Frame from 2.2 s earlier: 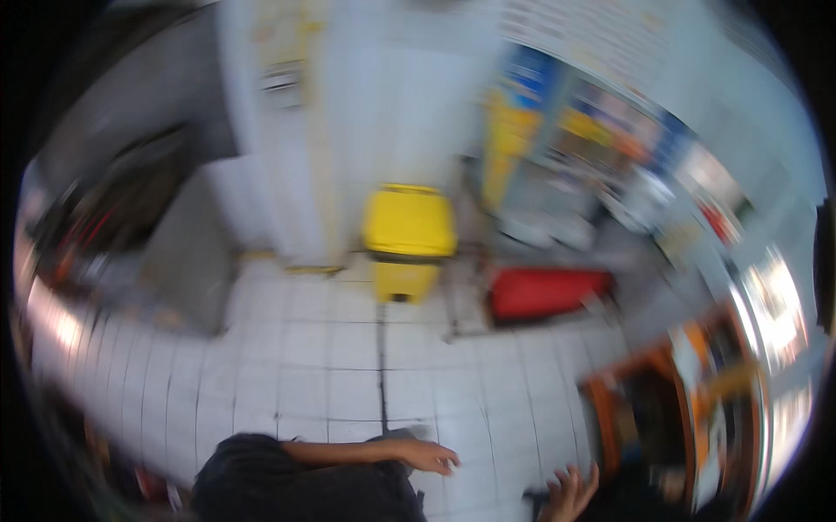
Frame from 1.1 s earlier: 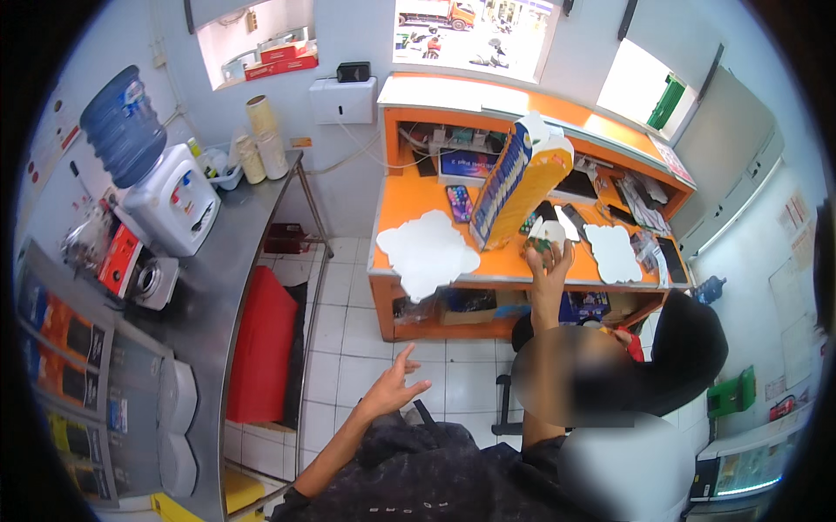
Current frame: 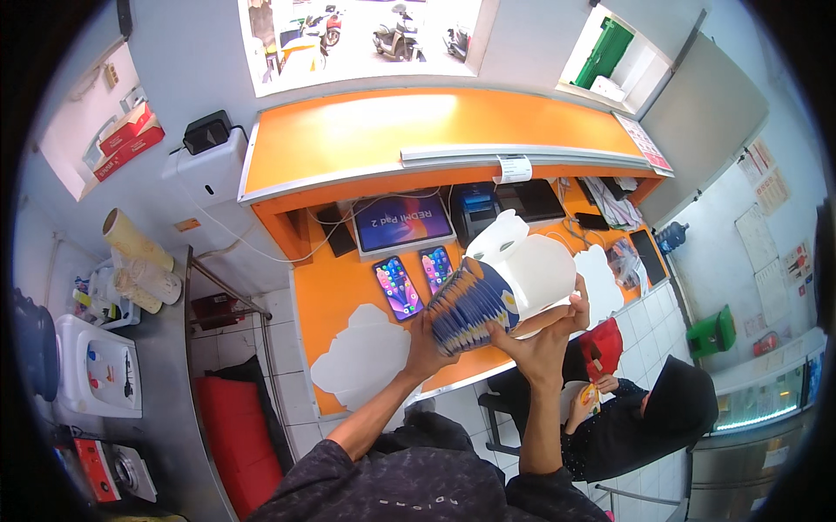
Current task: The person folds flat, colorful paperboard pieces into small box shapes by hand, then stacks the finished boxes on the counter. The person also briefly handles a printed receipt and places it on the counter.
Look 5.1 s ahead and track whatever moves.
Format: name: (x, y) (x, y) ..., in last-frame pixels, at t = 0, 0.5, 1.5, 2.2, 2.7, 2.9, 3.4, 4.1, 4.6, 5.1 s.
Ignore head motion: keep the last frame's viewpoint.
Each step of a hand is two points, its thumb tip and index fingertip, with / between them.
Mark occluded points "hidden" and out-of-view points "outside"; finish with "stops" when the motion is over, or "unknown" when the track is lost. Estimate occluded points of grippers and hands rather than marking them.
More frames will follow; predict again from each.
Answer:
tall stack of nested blue and yellow paper boxes: (494, 290) (493, 287) (483, 299) (367, 209) (338, 214) stops
colorful foldable paperboard box piece: hidden hidden hidden hidden hidden hidden (391, 355) (406, 360) (380, 369) (395, 392)
pile of flat white paperboard blanks: (362, 358) (362, 358) (362, 358) (362, 358) (378, 362) (376, 360) (326, 353) stops
left hand: (459, 353)/(424, 306) (458, 353)/(423, 305) (464, 350)/(432, 307) (396, 297)/(344, 264) (364, 288)/(311, 257) (368, 289)/(311, 256) (349, 352)/(328, 326) (374, 430)/(387, 407) (415, 413)/(425, 385) (409, 406)/(416, 393)
right hand: (489, 325)/(574, 292) (487, 321)/(557, 285) (497, 317)/(497, 295) (553, 279)/(558, 268) (425, 367)/(445, 339) (436, 363)/(450, 338) (448, 352)/(452, 343) (456, 387)/(457, 368) (427, 417)/(420, 406) (425, 412)/(433, 398)

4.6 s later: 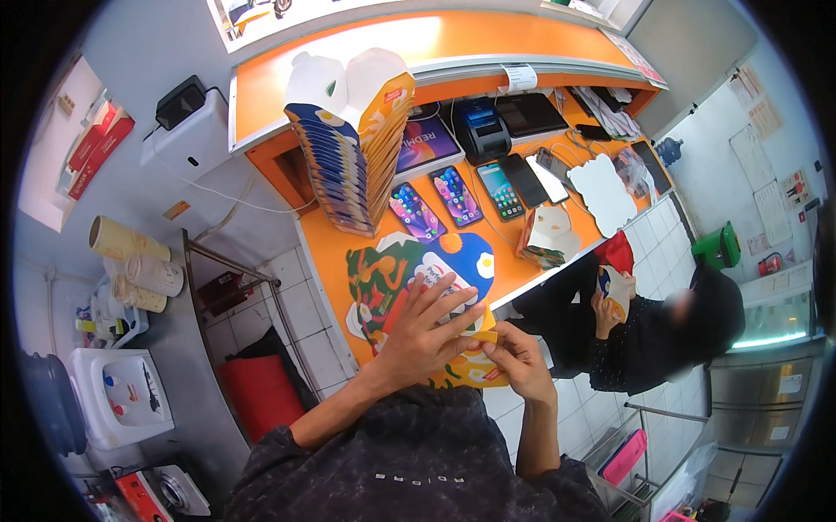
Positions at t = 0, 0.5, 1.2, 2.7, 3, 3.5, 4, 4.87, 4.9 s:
colorful foldable paperboard box piece: (425, 303) (449, 324) (446, 302) (435, 285) (435, 291) (444, 294) (438, 329) (456, 383) (456, 383)
left hand: (471, 344)/(478, 310) (466, 337)/(473, 320) (469, 319)/(468, 310) (453, 335)/(457, 303) (452, 343)/(465, 316) (451, 345)/(455, 314) (449, 350)/(448, 321) (452, 381)/(459, 358) (453, 381)/(461, 358)
right hand: (486, 346)/(474, 335) (484, 341)/(493, 322) (496, 329)/(495, 313) (491, 343)/(509, 333) (479, 350)/(506, 315) (467, 331)/(485, 279) (445, 328)/(443, 285) (483, 366)/(480, 338) (486, 365)/(482, 339)

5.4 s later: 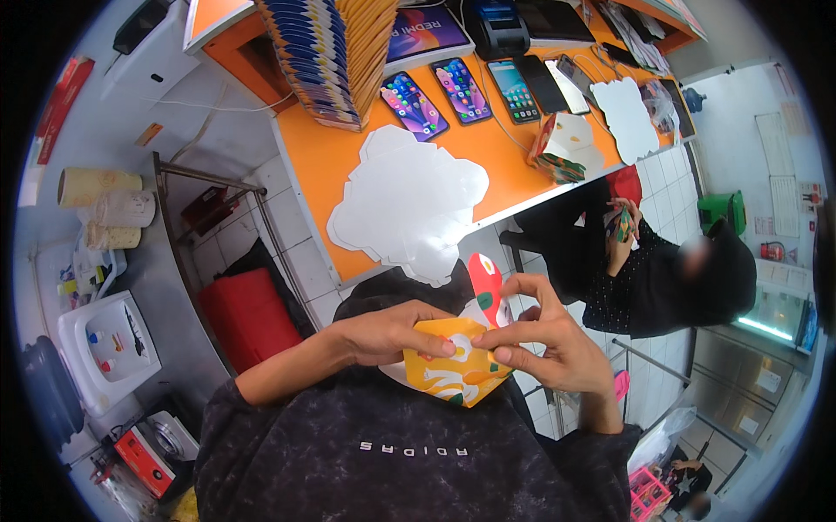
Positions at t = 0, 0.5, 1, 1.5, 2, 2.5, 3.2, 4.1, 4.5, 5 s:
colorful foldable paperboard box piece: (460, 346) (466, 352) (470, 353) (473, 351) (472, 338) (484, 206) (469, 207) (449, 222) (442, 213) (462, 198)
left hand: (456, 349)/(475, 340) (455, 371)/(477, 360) (462, 392)/(489, 355) (438, 404)/(478, 378) (443, 388)/(485, 358) (446, 342)/(477, 305) (450, 292)/(460, 218) (450, 280)/(456, 254) (458, 290)/(457, 269) (438, 267)/(440, 258)
right hand: (500, 357)/(481, 335) (498, 376)/(502, 354) (490, 383)/(496, 271) (506, 380)/(508, 292) (495, 371)/(513, 296) (526, 271)/(552, 215) (534, 273)/(497, 235) (469, 277)/(474, 263) (467, 273)/(486, 256) (487, 265)/(489, 246)

